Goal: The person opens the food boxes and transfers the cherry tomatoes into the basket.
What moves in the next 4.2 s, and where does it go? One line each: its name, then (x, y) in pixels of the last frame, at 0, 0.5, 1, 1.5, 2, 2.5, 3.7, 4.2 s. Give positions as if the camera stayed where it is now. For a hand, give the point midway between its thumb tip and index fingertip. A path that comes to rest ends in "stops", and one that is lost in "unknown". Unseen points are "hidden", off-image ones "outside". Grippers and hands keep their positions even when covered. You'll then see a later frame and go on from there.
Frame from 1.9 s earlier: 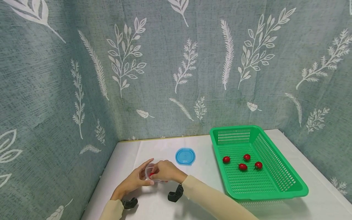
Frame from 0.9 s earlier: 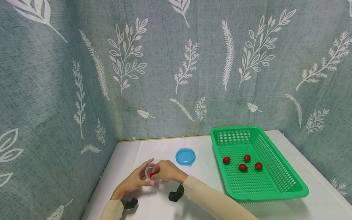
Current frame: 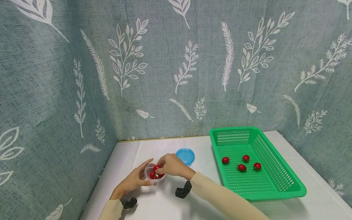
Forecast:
red cherry tomato: (158, 168) (165, 163) (176, 160) (190, 156) (204, 153) (219, 152) (237, 158) (240, 162)
right hand: (152, 169) (160, 165) (171, 161) (184, 157) (199, 155) (212, 152) (230, 159) (234, 162)

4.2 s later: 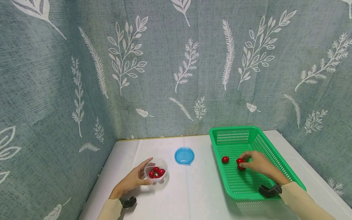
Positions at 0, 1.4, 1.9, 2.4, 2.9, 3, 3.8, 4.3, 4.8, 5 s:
right hand: (234, 162) (203, 153) (186, 155) (171, 161) (159, 169) (158, 170) (154, 174) stops

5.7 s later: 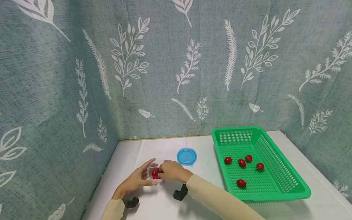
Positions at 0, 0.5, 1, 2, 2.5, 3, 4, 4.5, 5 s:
red cherry tomato: hidden hidden hidden (162, 168) (166, 164) (173, 161) (195, 155) (210, 152) (225, 152)
right hand: (157, 176) (155, 177) (155, 177) (157, 171) (160, 166) (168, 163) (188, 156) (203, 153) (217, 152)

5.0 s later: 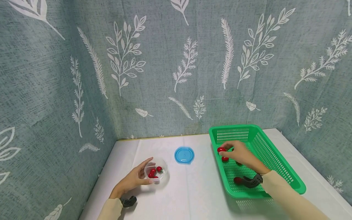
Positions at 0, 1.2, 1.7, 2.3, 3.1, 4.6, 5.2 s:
red cherry tomato: (222, 150) (243, 156) (245, 160) (246, 177) stops
right hand: (214, 151) (236, 156) (240, 158) (227, 150) (196, 150) (156, 169) (154, 173)

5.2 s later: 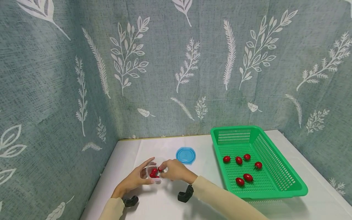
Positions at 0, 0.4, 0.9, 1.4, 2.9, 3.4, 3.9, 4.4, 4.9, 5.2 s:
red cherry tomato: hidden hidden hidden hidden (162, 167) (167, 162) (179, 159) (194, 155) (209, 151) (216, 151)
right hand: (155, 173) (154, 174) (154, 177) (151, 175) (156, 169) (162, 164) (173, 161) (187, 157) (202, 152) (209, 152)

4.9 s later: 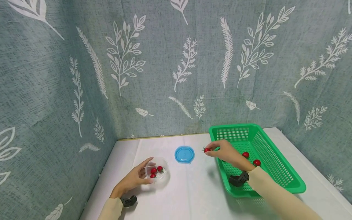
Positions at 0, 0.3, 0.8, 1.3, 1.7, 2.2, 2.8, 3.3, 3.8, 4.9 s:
red cherry tomato: (207, 150) (214, 150) (226, 150) (235, 153) (240, 157) (245, 160) (243, 170) stops
right hand: (201, 151) (207, 151) (219, 151) (228, 154) (233, 157) (238, 160) (240, 159) (229, 152) (211, 149) (180, 156)

